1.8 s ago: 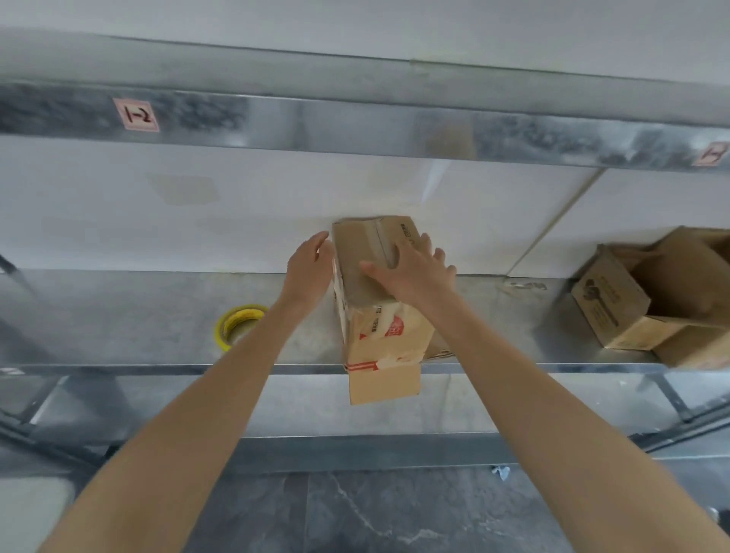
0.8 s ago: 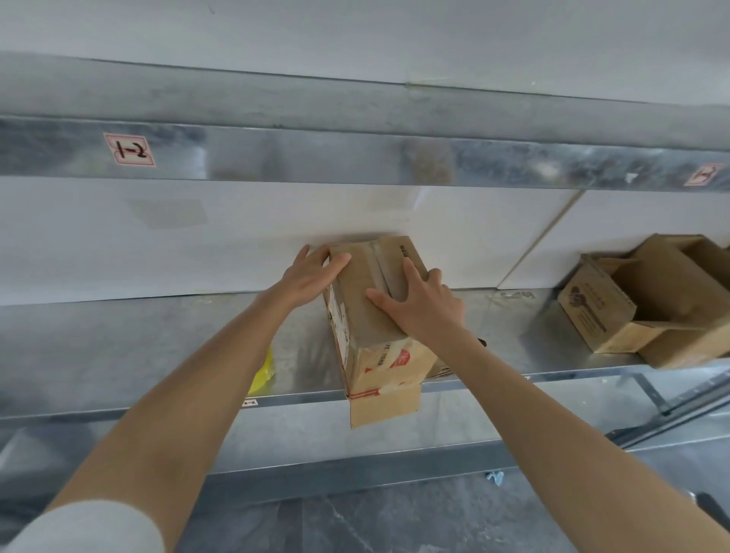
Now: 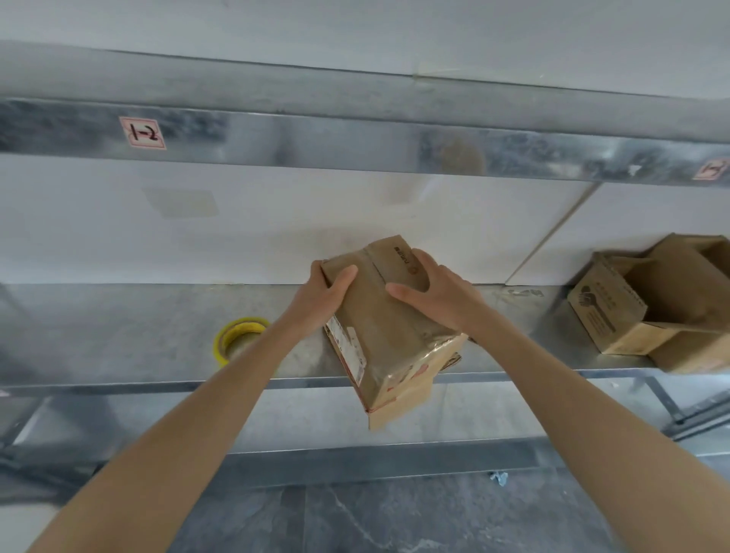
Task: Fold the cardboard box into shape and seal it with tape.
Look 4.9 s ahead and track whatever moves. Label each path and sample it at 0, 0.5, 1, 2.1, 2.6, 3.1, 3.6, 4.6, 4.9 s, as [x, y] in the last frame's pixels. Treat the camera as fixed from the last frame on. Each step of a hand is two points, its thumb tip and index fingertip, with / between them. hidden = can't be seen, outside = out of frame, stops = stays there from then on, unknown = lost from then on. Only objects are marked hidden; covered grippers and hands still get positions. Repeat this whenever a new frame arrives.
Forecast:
brown cardboard box with shipping label: [391, 325] [377, 319] [376, 293] [352, 308] [358, 307] [362, 314] stops
yellow tape roll: [241, 341] [241, 341] [241, 341] [241, 341] [248, 350] [233, 322] [250, 326] [242, 391] [280, 378]
left hand: [354, 266]/[340, 269] [360, 271]/[329, 238] [379, 303]/[340, 238] [347, 362]/[304, 302] [257, 378]/[253, 352] [245, 340]/[240, 339] [294, 346]/[274, 335] [271, 360]/[218, 390] [302, 352]/[250, 370]
right hand: [385, 283]/[411, 247] [393, 277]/[432, 220] [414, 304]/[472, 228] [394, 332]/[399, 314] [394, 320]/[393, 300] [328, 325]/[322, 289] [314, 312]/[310, 320] [449, 297]/[447, 302] [471, 319]/[469, 323]

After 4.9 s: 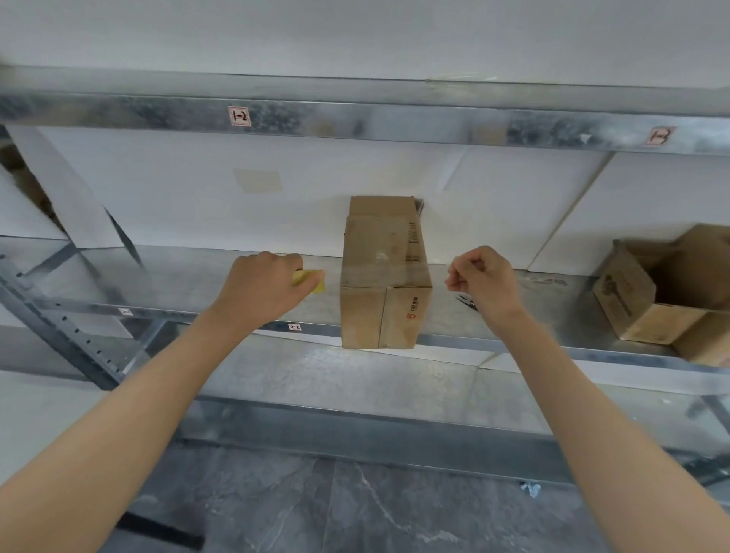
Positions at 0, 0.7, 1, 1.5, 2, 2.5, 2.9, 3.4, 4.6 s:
brown cardboard box with shipping label: [384, 271] [384, 271] [382, 266] [393, 265] [397, 266] [405, 268] [412, 267] stops
yellow tape roll: [306, 280] [333, 270] [343, 267] [354, 264] [358, 281] [367, 293] [391, 294] [398, 296] [375, 328]
small black snips: [468, 302] [468, 302] [468, 302] [468, 302] [468, 302] [468, 302] [475, 300] [482, 291] [447, 263]
left hand: [323, 268]/[287, 280] [341, 278]/[296, 289] [344, 273]/[307, 295] [358, 277]/[323, 299] [363, 295]/[350, 310] [367, 296]/[354, 313] [369, 298]/[356, 316] [372, 299]/[363, 316] [417, 324]/[424, 327]
right hand: [460, 266]/[456, 267] [463, 284]/[459, 282] [430, 290]/[427, 292] [451, 263]/[437, 264] [419, 250]/[437, 260] [468, 249]/[452, 265] [473, 302]/[479, 290] [482, 291]/[487, 297] [436, 264]/[452, 248]

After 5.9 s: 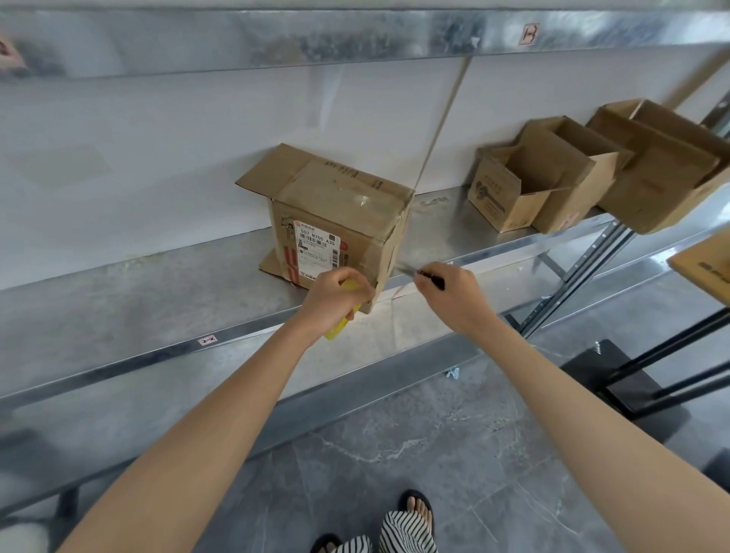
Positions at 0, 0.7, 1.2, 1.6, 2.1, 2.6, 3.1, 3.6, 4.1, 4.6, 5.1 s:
brown cardboard box with shipping label: [334, 226] [342, 226] [335, 231] [330, 231] [327, 232] [322, 233] [336, 230] [343, 228] [355, 226] [348, 218] [351, 216]
yellow tape roll: [343, 308] [323, 308] [234, 302] [197, 310] [192, 303] [197, 296] stops
small black snips: [423, 276] [366, 205] [331, 221] [320, 225] [303, 227] [299, 224] [310, 223] [356, 205] [407, 166] [394, 246] [403, 249]
left hand: [373, 288]/[370, 289] [321, 298]/[338, 305] [266, 301]/[255, 280] [224, 321]/[221, 297] [214, 307]/[218, 308] [235, 312]/[228, 272] [299, 262]/[302, 273] [302, 259]/[305, 271] [332, 219]/[319, 208] [329, 226]/[313, 217] [333, 215]/[317, 213]
right hand: [416, 274]/[417, 286] [342, 232]/[351, 198] [315, 235]/[334, 223] [311, 237]/[334, 225] [301, 233]/[329, 227] [296, 230]/[326, 227] [296, 230]/[325, 224] [336, 213]/[358, 208] [389, 174]/[395, 189] [394, 250]/[398, 249] [378, 191]/[364, 185]

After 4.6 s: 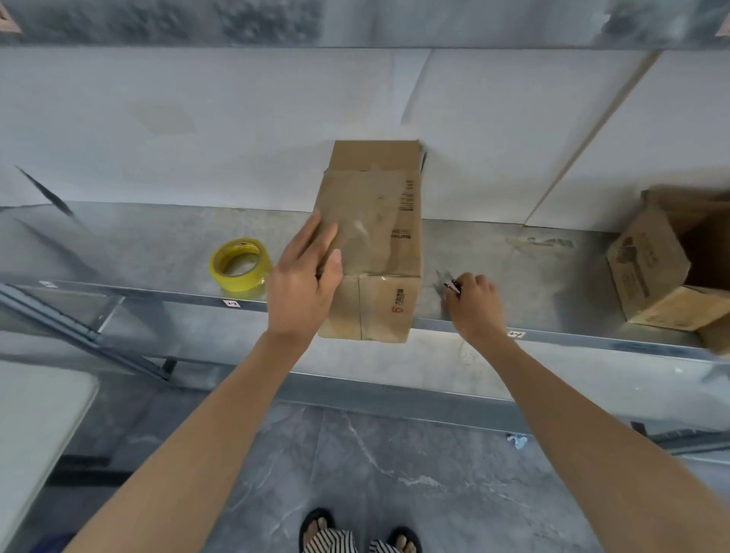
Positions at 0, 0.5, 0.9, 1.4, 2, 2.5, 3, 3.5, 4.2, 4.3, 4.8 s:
brown cardboard box with shipping label: [371, 242] [363, 242] [356, 243] [353, 244] [358, 252] [358, 253] [356, 254] [321, 227] [332, 285] [336, 288] [345, 300]
small black snips: [452, 285] [455, 293] [457, 300] [460, 308] stops
left hand: [332, 246]/[333, 228] [333, 236]/[335, 225] [318, 247]/[324, 232] [315, 260]/[292, 244] [351, 269]/[322, 221] [321, 287]/[314, 223] [315, 245]/[310, 220] [283, 281]/[260, 212] [247, 238]/[285, 254] [255, 241]/[288, 268] [319, 285]/[293, 259]
right hand: [451, 289]/[461, 289] [401, 224]/[398, 209] [395, 246]/[392, 231] [383, 254]/[411, 227] [361, 262]/[412, 221] [388, 269]/[407, 221] [385, 258]/[403, 243] [344, 293]/[398, 221] [411, 220]/[389, 268] [410, 220]/[394, 271] [397, 286]/[404, 233]

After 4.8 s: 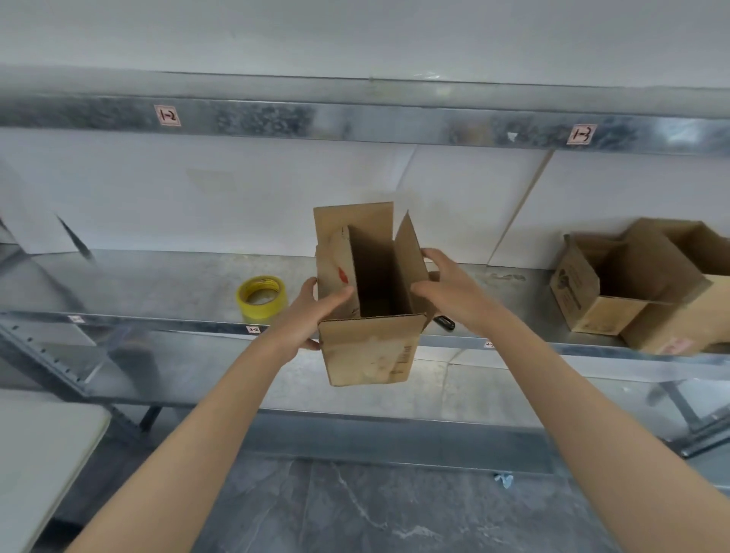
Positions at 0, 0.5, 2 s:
brown cardboard box with shipping label: [371, 299] [372, 297] [565, 274]
left hand: [358, 281]/[327, 275] [327, 278]/[325, 239] [506, 238]/[506, 221]
right hand: [408, 285]/[409, 252] [444, 282]/[430, 252] [640, 260]/[632, 231]

